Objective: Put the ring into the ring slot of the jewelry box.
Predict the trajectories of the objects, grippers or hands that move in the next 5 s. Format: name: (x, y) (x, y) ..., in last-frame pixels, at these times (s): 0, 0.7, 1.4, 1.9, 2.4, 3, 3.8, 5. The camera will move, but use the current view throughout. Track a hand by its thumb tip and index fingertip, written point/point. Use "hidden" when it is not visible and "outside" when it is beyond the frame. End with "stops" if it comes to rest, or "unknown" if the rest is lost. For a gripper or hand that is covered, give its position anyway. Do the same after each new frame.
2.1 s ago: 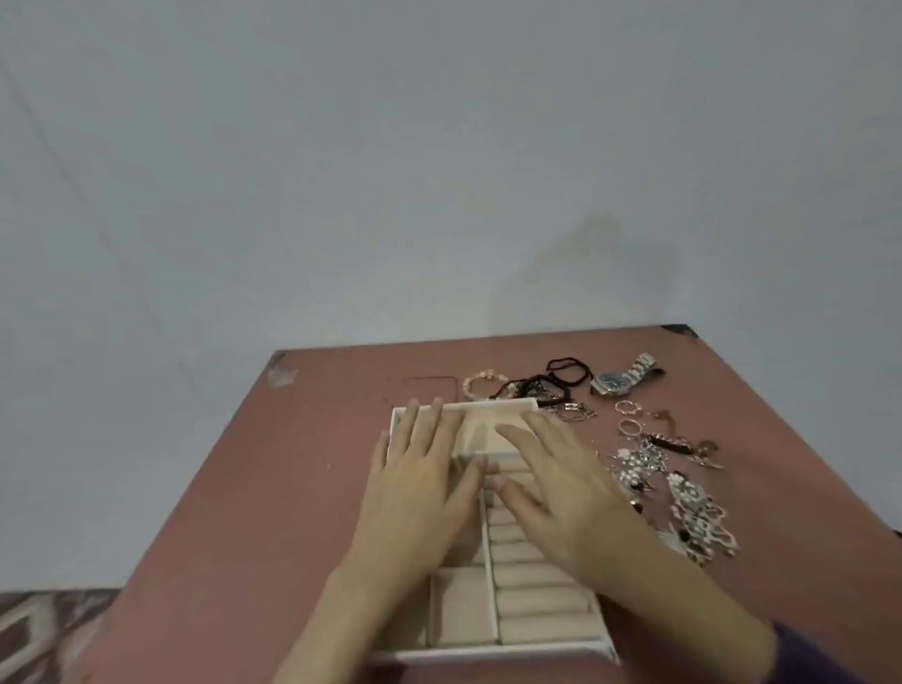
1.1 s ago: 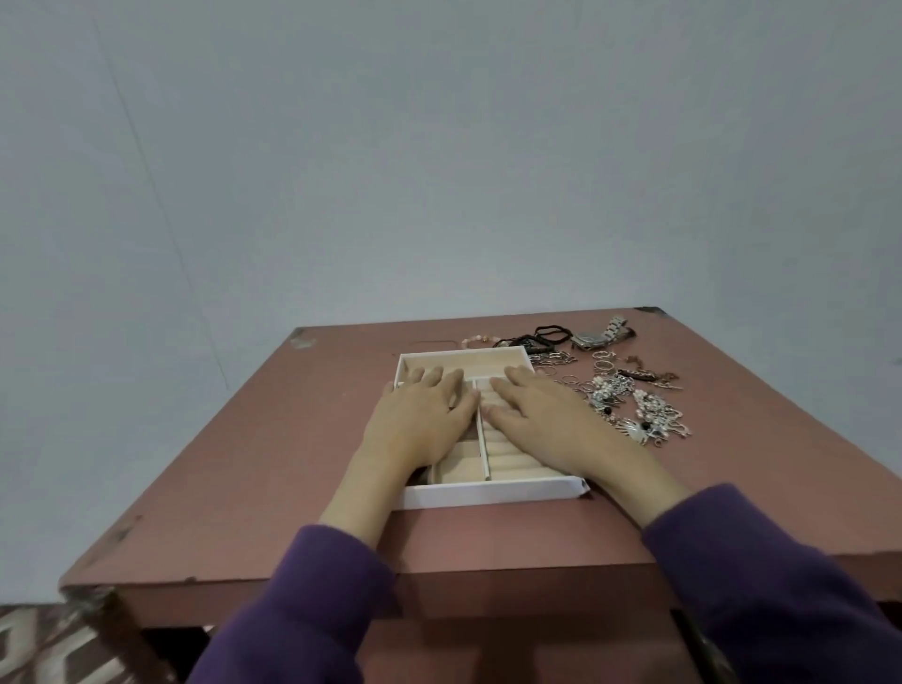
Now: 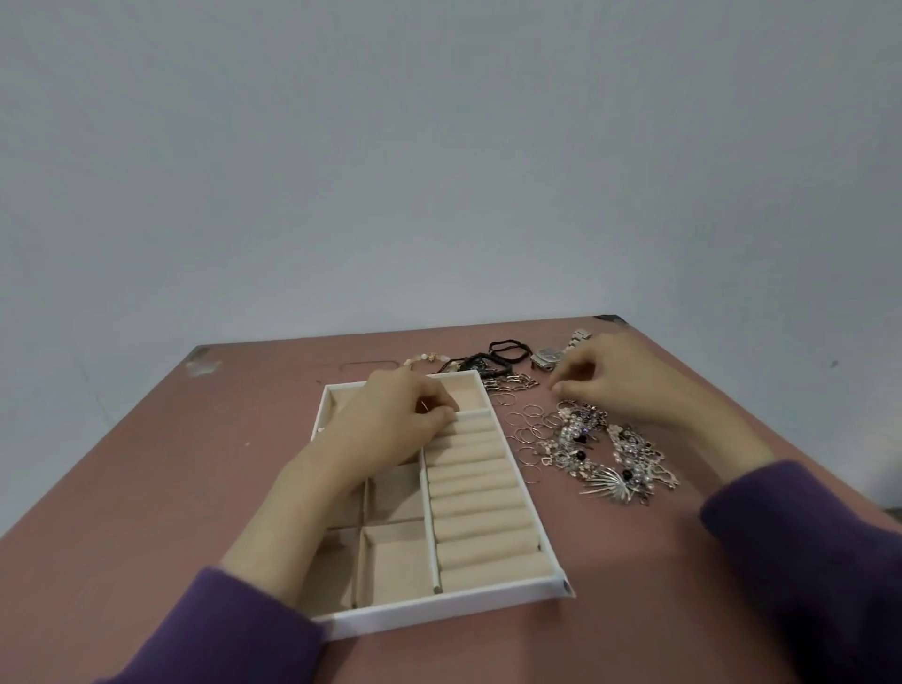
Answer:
wide ornate gold ring: (570, 392) (570, 393) (608, 323) (618, 314) (499, 335) (491, 343) (463, 408) (465, 429)
spiked ornate ring: (568, 377) (568, 377) (568, 377) (512, 385) (443, 395) (449, 426) stops
left hand: (451, 403)/(459, 408) (451, 397)/(459, 408) (573, 365)/(569, 364) (576, 370)/(571, 358) (437, 391)/(445, 395) (451, 422)/(456, 418) (390, 375)/(409, 368) (395, 378)/(412, 372)
right hand: (552, 391)/(546, 397) (582, 385)/(564, 392) (616, 322)/(610, 323) (626, 314)/(622, 315) (507, 327)/(495, 336) (498, 333)/(489, 339) (470, 399)/(465, 407) (464, 422)/(458, 425)

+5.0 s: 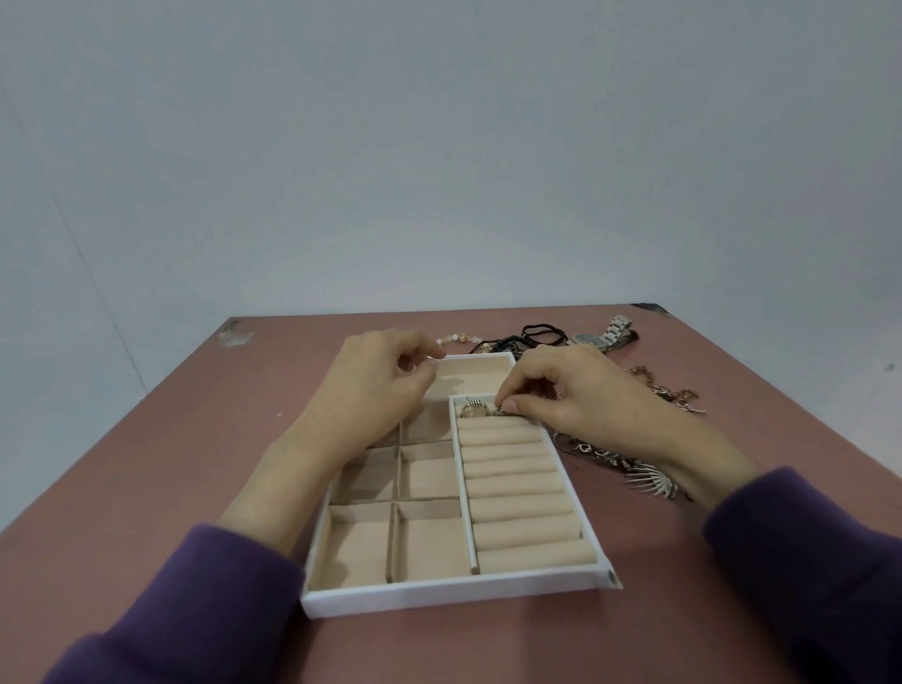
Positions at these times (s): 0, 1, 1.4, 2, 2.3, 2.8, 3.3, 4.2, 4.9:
thin metal ring: hidden hidden (568, 397) (576, 391) (585, 338) (591, 329) (588, 330) (591, 326) (521, 378)
thin metal ring: hidden hidden hidden (552, 403) (552, 403) (553, 406) (553, 408) (565, 385) (482, 406)
left hand: (430, 355)/(447, 350) (551, 354)/(568, 351) (553, 353)/(566, 352) (548, 349)/(563, 346) (556, 372)/(560, 370) (556, 402)/(551, 392) (564, 404)/(558, 393) (560, 382)/(557, 377) (484, 402)/(485, 400)
right hand: (500, 403)/(493, 406) (575, 375)/(573, 376) (559, 397)/(561, 391) (566, 387)/(575, 396) (585, 332)/(583, 337) (589, 322)/(591, 328) (587, 324)/(590, 329) (595, 318)/(595, 325) (525, 369)/(529, 373)

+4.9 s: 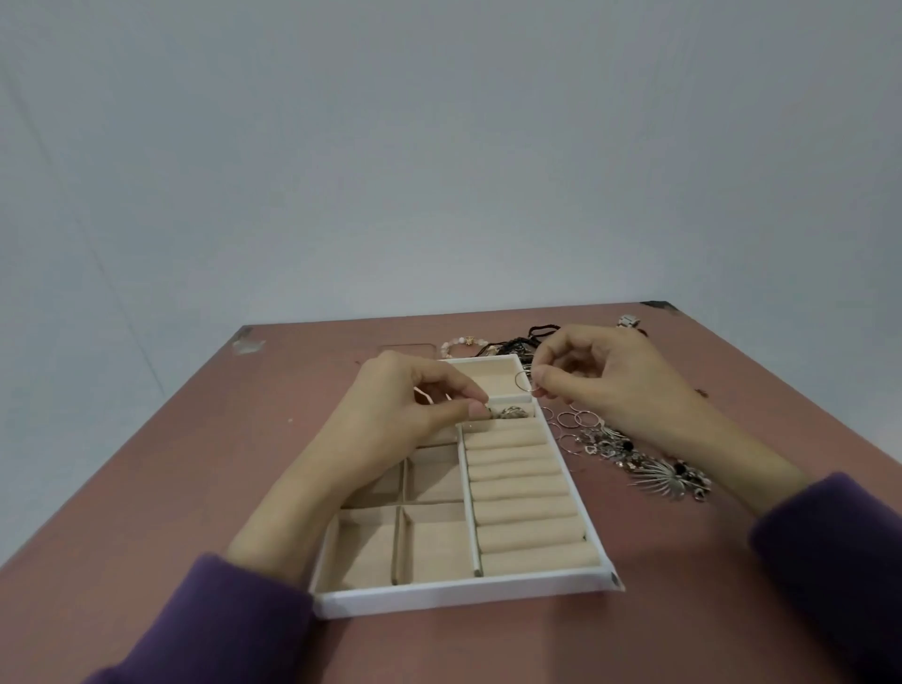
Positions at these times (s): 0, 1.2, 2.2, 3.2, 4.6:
thin metal ring: (524, 381) (518, 397) (511, 445) stops
thin metal ring: (486, 409) (494, 424) (481, 444) stops
thin metal ring: hidden hidden hidden (573, 444) (604, 343)
left hand: (488, 406)/(488, 403) (503, 419)/(502, 422) (468, 372)/(474, 371) (523, 371)/(532, 372) (584, 419)/(574, 399)
right hand: (528, 371)/(531, 376) (520, 388)/(524, 393) (506, 439)/(509, 447) (566, 449)/(552, 430) (597, 337)/(614, 337)

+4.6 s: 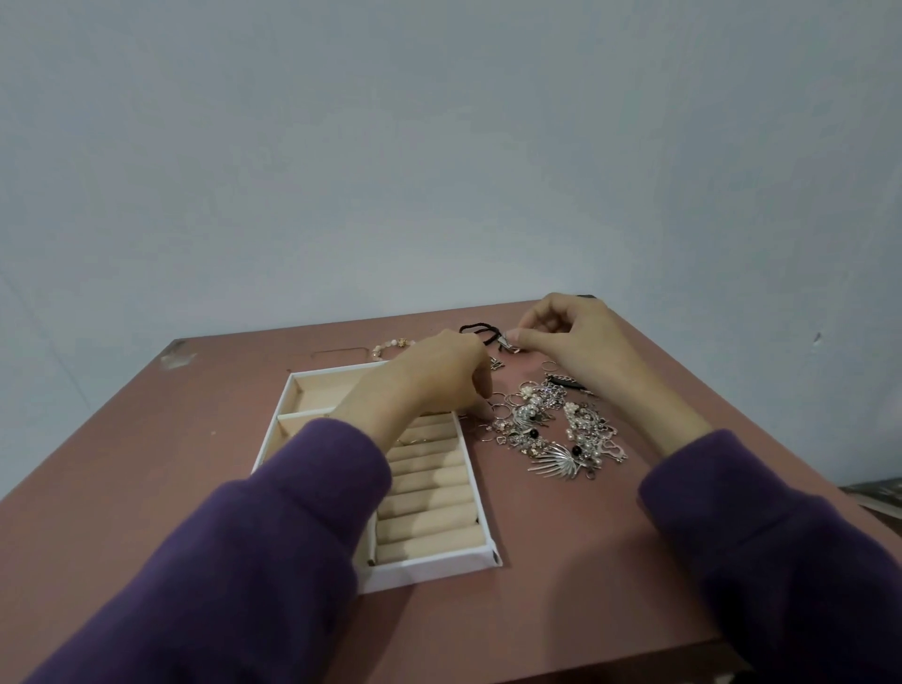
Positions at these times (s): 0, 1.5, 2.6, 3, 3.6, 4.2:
thin metal ring: (509, 340) (437, 436) stops
thin metal ring: (488, 420) (389, 415) (394, 436) (402, 455) (393, 458) hidden
left hand: (498, 411)/(492, 393) (402, 408)/(394, 406) (409, 433)/(401, 423) (415, 449)/(409, 448) (400, 453)/(410, 453) (427, 411)/(437, 417)
right hand: (504, 334)/(517, 333) (431, 443)/(445, 435) (432, 411)/(429, 411) (433, 401)/(428, 402) (439, 391)/(430, 390) (477, 380)/(471, 382)

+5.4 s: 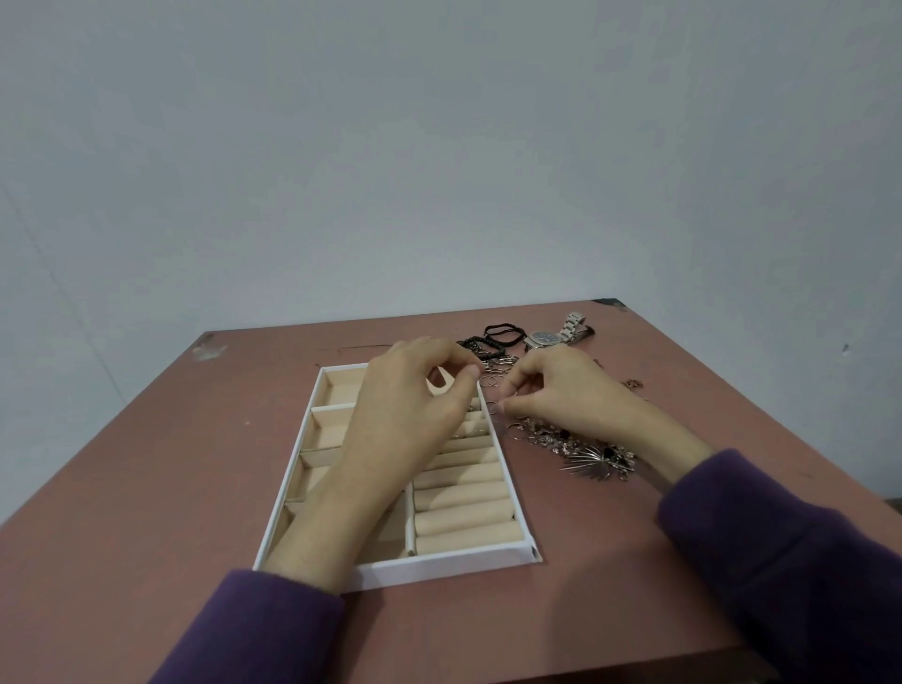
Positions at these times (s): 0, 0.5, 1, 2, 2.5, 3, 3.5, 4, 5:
thin metal ring: (498, 409) (517, 359) (518, 353) (506, 366) (497, 374) (489, 414) (484, 440) (485, 442) hidden
thin metal ring: hidden (517, 435) (512, 427) (458, 443) stops
left hand: (474, 363)/(484, 367) (525, 429)/(522, 407) (522, 428)/(515, 408) (469, 439)/(469, 429) (460, 434)/(473, 424) (456, 440)/(471, 443) (435, 405)/(457, 405) (429, 401)/(454, 406) (489, 370)/(507, 379)
right hand: (492, 407)/(497, 411) (517, 355)/(520, 354) (518, 348)/(527, 346) (503, 364)/(512, 361) (489, 371)/(499, 368) (480, 409)/(485, 406) (476, 438)/(481, 434) (478, 438)/(474, 443) (537, 373)/(532, 372)

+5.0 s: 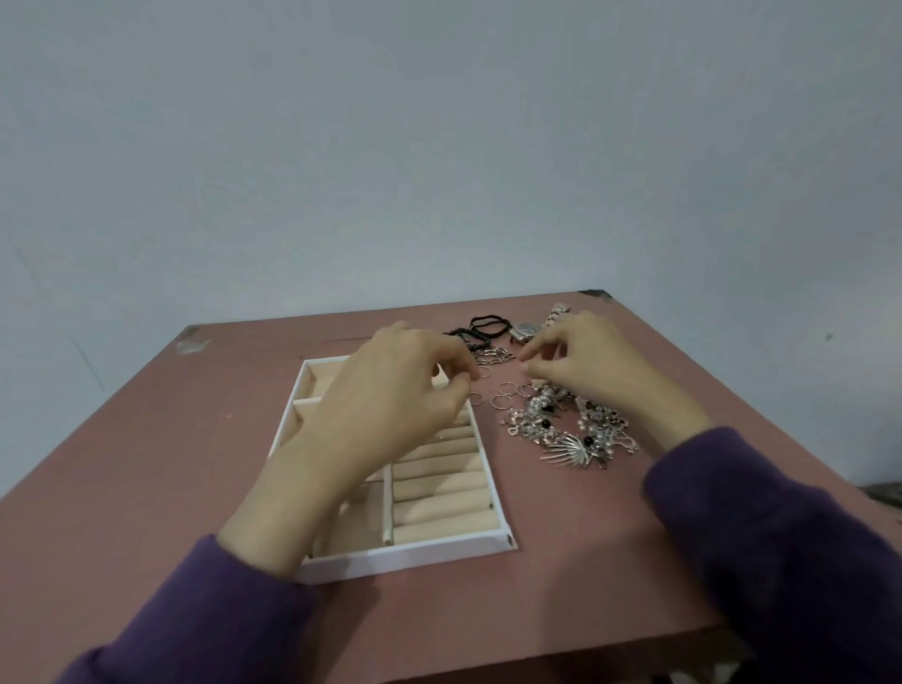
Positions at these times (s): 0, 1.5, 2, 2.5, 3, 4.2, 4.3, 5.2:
thin metal ring: (509, 389) (509, 385) (511, 359) (509, 355) (512, 349) (451, 399) (447, 407) (433, 452)
thin metal ring: (503, 401) (503, 401) (503, 401) (504, 394) (501, 370) (409, 453) (408, 453) (404, 458)
left hand: (468, 361)/(487, 370) (486, 364)/(496, 359) (492, 374)/(502, 366) (505, 397)/(514, 380) (507, 374)/(504, 366) (424, 447)/(437, 434) (423, 448)/(431, 439) (387, 420)/(419, 423)
right hand: (520, 364)/(515, 363) (500, 391)/(506, 389) (508, 354)/(515, 350) (505, 354)/(514, 347) (511, 346)/(519, 342) (439, 395)/(439, 390) (436, 403)/(436, 398) (433, 453)/(416, 454)

